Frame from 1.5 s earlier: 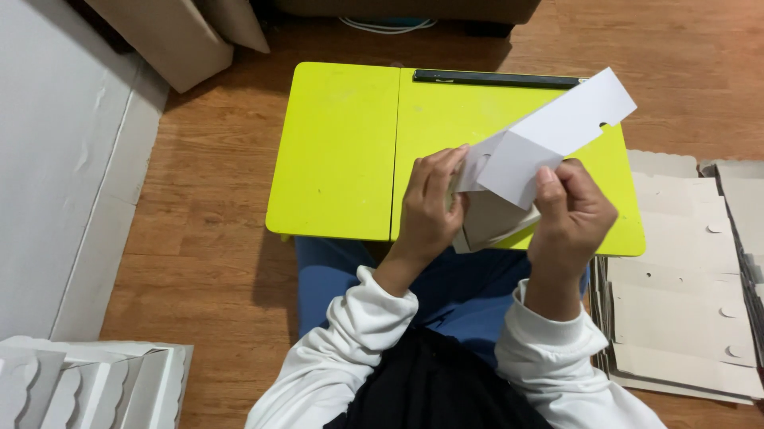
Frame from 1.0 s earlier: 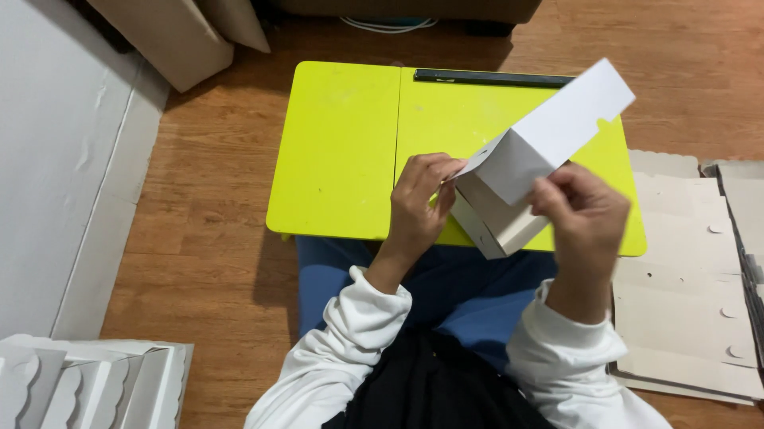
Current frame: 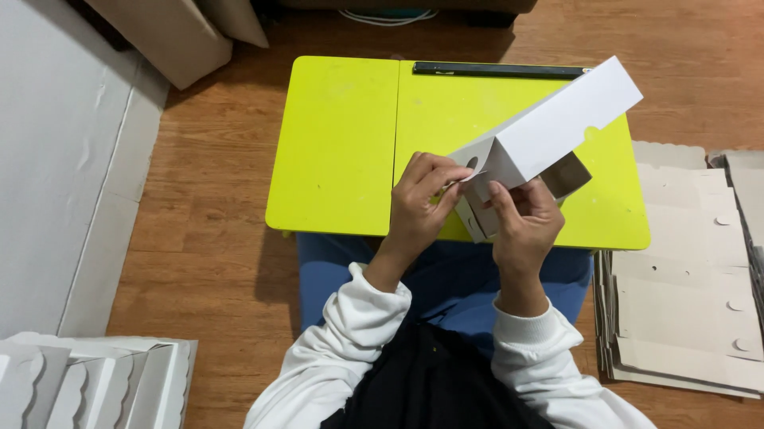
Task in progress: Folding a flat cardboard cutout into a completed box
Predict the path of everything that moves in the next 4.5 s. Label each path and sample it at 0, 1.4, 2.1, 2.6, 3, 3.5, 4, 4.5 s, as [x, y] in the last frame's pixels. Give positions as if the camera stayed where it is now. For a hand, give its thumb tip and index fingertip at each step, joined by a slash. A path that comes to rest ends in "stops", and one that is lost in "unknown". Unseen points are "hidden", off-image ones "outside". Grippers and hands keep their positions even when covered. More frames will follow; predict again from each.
white cardboard box: [531, 153] [534, 149] [498, 167] [480, 92] [476, 110] [463, 138] [461, 134] [474, 136]
left hand: [468, 179]/[473, 171] [479, 178]/[483, 169] [436, 141]/[430, 89] [415, 93]/[420, 68] [406, 108]/[409, 75] [405, 118]/[421, 79] [393, 125]/[385, 111] [412, 147]/[395, 120]
right hand: [490, 184]/[500, 182] [483, 181]/[489, 168] [529, 192]/[564, 142] [543, 58]/[535, 64] [534, 91]/[535, 80] [535, 148]/[514, 99] [529, 165]/[536, 135] [500, 175]/[545, 131]

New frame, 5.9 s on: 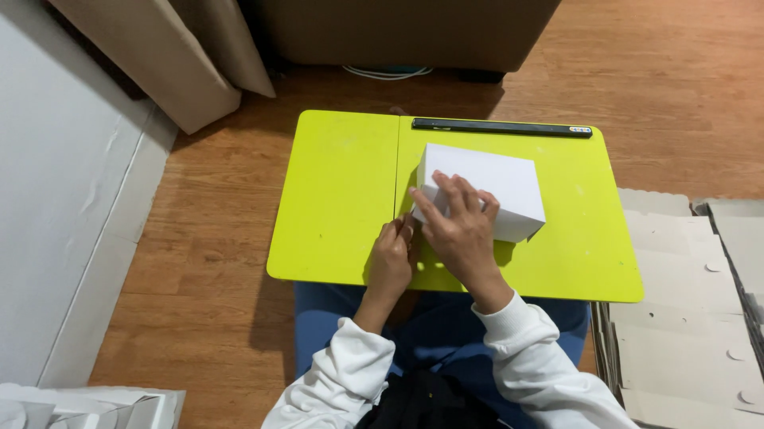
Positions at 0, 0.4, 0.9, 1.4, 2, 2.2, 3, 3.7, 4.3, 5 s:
left hand: [409, 239]/[411, 217] [415, 241]/[416, 225] [411, 242]/[414, 217] [422, 244]/[419, 223] [410, 235]/[418, 212] [409, 244]/[428, 218] [410, 234]/[416, 213] [414, 203]/[419, 189] [405, 198]/[423, 163] [398, 207]/[416, 166]
right hand: [429, 213]/[413, 190] [425, 217]/[418, 191] [429, 217]/[416, 192] [417, 218]/[416, 190] [431, 217]/[430, 186] [438, 214]/[448, 179] [431, 218]/[435, 187] [476, 221]/[503, 193] [575, 210]/[553, 201] [549, 213]/[540, 199]

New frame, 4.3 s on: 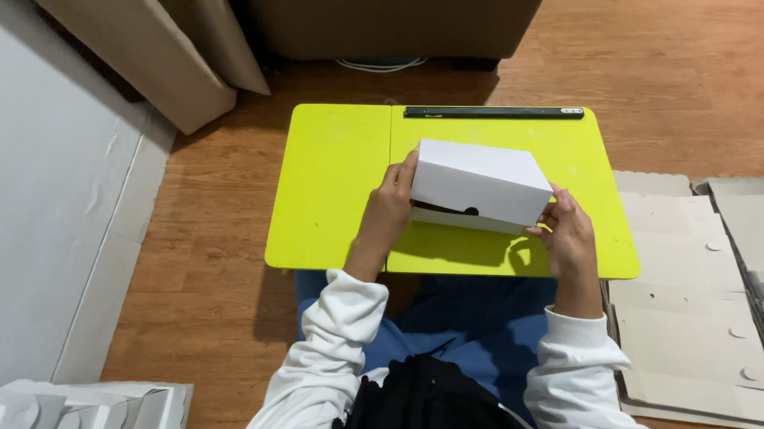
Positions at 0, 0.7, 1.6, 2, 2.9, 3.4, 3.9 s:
white cardboard box: [479, 186] [460, 183] [455, 178] [457, 172] [461, 170] [466, 173] [467, 167]
left hand: [399, 187]/[415, 152] [391, 196]/[406, 154] [397, 211]/[393, 160] [387, 208]/[397, 182] [402, 147]/[396, 191] [421, 143]/[401, 174] [426, 124]/[411, 157]
right hand: [568, 192]/[547, 185] [542, 197]/[534, 184] [507, 208]/[512, 177] [508, 204]/[510, 181] [516, 180]/[521, 174] [520, 173]/[510, 180] [524, 153]/[520, 171]

